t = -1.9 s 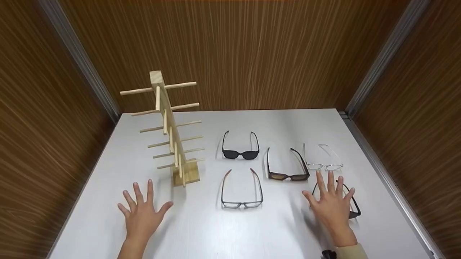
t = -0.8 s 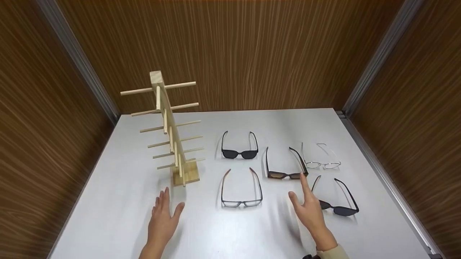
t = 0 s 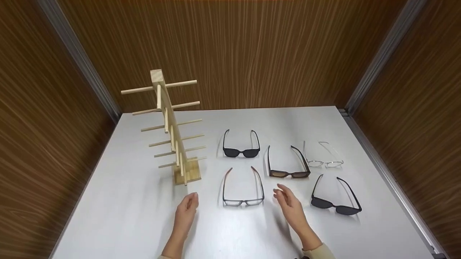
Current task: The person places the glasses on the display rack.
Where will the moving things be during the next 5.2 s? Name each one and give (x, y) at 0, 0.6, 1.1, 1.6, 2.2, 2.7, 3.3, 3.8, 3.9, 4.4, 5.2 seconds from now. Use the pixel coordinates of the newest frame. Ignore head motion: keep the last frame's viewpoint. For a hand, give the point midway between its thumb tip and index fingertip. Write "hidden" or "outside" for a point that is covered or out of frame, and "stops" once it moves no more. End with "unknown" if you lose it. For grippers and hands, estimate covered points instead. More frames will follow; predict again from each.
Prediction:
clear eyeglasses with brown temples: (243, 201) (243, 201) (243, 201) (244, 199) (241, 198) (238, 197) (233, 196) (226, 196) (224, 197) (216, 200) (200, 202)
left hand: (201, 191) (213, 192) (227, 195) (230, 194) (228, 193) (224, 193) (217, 191) (211, 193) (209, 194) (200, 197) (183, 200)
right hand: (281, 186) (273, 192) (267, 195) (265, 196) (264, 195) (260, 193) (255, 190) (249, 190) (247, 190) (239, 190) (222, 190)

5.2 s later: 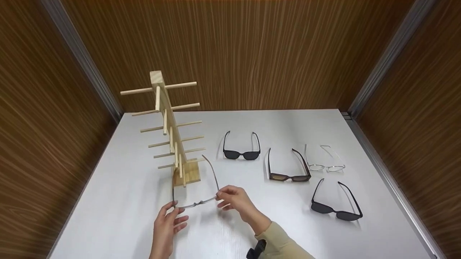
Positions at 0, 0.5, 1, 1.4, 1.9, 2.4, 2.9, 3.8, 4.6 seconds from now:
clear eyeglasses with brown temples: (198, 204) (190, 199) (185, 191) (182, 184) stops
left hand: (182, 202) (174, 197) (169, 189) (168, 183) (169, 179) (169, 180) (164, 186) (174, 197) (188, 200)
right hand: (221, 192) (213, 187) (207, 180) (206, 174) (206, 172) (208, 173) (210, 176) (229, 178) (243, 183)

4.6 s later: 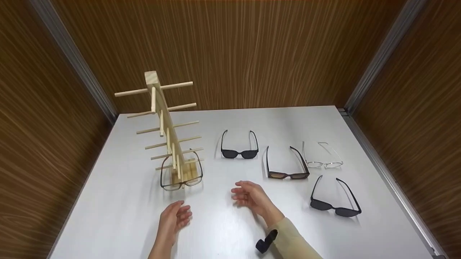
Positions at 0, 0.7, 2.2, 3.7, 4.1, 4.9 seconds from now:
left hand: (186, 201) (199, 197) (243, 195) (298, 192) (305, 191) (314, 196)
right hand: (242, 182) (255, 186) (295, 189) (358, 201) (369, 204) (370, 212)

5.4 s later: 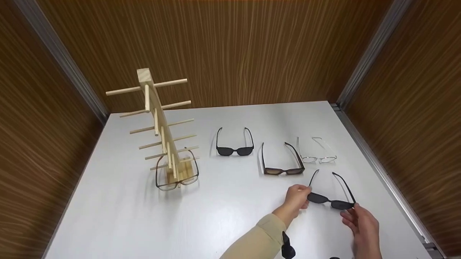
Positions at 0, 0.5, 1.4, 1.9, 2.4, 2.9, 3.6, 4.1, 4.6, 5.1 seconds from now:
black sunglasses: (330, 201) (331, 202) (330, 201) (326, 199) (315, 193) (301, 188) (282, 186) (269, 186) (257, 187) (243, 186)
left hand: (313, 187) (316, 190) (314, 186) (310, 186) (299, 181) (285, 176) (266, 172) (252, 173) (240, 175) (224, 177)
right hand: (357, 203) (355, 203) (356, 200) (351, 195) (340, 190) (327, 184) (307, 182) (293, 180) (281, 179) (266, 177)

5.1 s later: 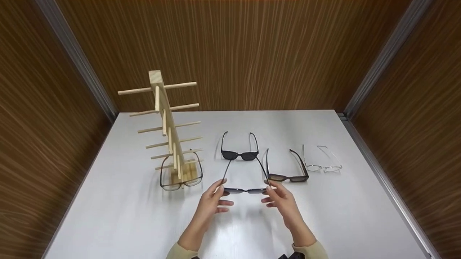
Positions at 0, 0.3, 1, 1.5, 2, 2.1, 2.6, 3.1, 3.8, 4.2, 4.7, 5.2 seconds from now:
black sunglasses: (246, 191) (237, 191) (221, 192) (210, 191) (200, 190) (198, 190) (187, 185) (181, 179) (179, 173) stops
left hand: (228, 181) (219, 181) (202, 185) (189, 186) (176, 187) (174, 187) (165, 183) (160, 175) (159, 169) (160, 171) (156, 173) (157, 181)
right hand: (269, 183) (261, 182) (246, 181) (235, 178) (224, 176) (222, 176) (212, 171) (206, 164) (204, 160) (204, 162) (207, 165) (216, 170)

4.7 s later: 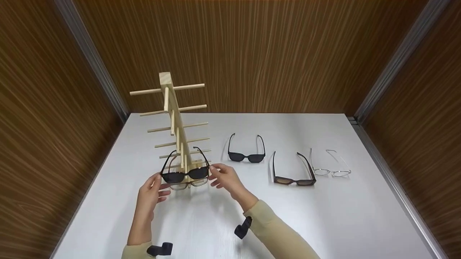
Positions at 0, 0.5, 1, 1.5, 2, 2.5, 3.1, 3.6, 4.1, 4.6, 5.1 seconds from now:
left hand: (164, 172) (165, 180) (172, 193) (187, 199) (201, 196) (220, 192) (237, 179) (236, 166) (229, 157) (227, 152) (229, 149)
right hand: (214, 165) (223, 170) (232, 175) (240, 181) (247, 184) (254, 182) (259, 174) (265, 164) (269, 158) (268, 156) (266, 155)

